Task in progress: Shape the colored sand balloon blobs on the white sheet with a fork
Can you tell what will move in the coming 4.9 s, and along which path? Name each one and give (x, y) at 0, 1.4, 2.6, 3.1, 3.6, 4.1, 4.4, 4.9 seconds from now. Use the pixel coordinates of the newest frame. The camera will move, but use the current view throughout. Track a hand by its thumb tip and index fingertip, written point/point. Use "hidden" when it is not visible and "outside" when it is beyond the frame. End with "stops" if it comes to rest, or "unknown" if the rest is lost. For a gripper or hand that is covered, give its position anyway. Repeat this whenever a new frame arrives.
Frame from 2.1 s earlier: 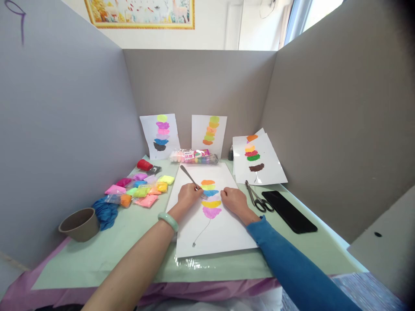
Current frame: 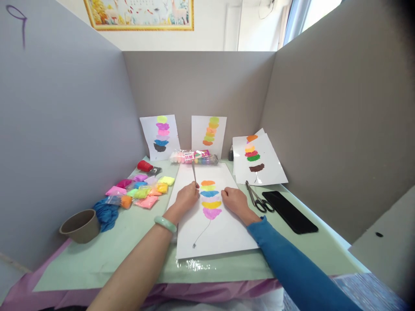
metal fork: (195, 178) (228, 185) (236, 181) (236, 181) (231, 182) (228, 183) stops
left hand: (195, 190)/(198, 188) (207, 193)/(209, 198) (195, 193)/(197, 193) stops
right hand: (225, 191)/(225, 197) (218, 188)/(215, 195) (233, 180)/(229, 187) (233, 180)/(229, 187) (227, 182)/(225, 191) (225, 184)/(223, 194) stops

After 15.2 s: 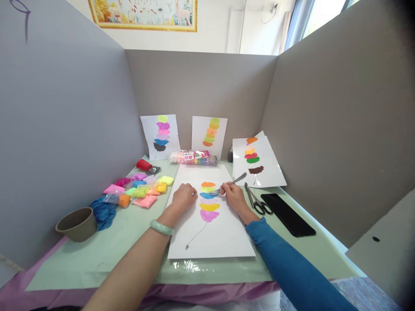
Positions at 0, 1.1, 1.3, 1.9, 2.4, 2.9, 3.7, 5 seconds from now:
metal fork: (230, 185) (229, 184) (225, 193) (204, 183) (188, 182) stops
left hand: (195, 194)/(196, 195) (197, 192)/(199, 188) (205, 195)/(210, 183) (202, 187)/(202, 189) (196, 186)/(198, 189) (197, 188)/(199, 191) stops
right hand: (225, 183)/(221, 191) (224, 184)/(220, 184) (217, 191)/(212, 191) (218, 187)/(215, 186) (226, 184)/(223, 190) stops

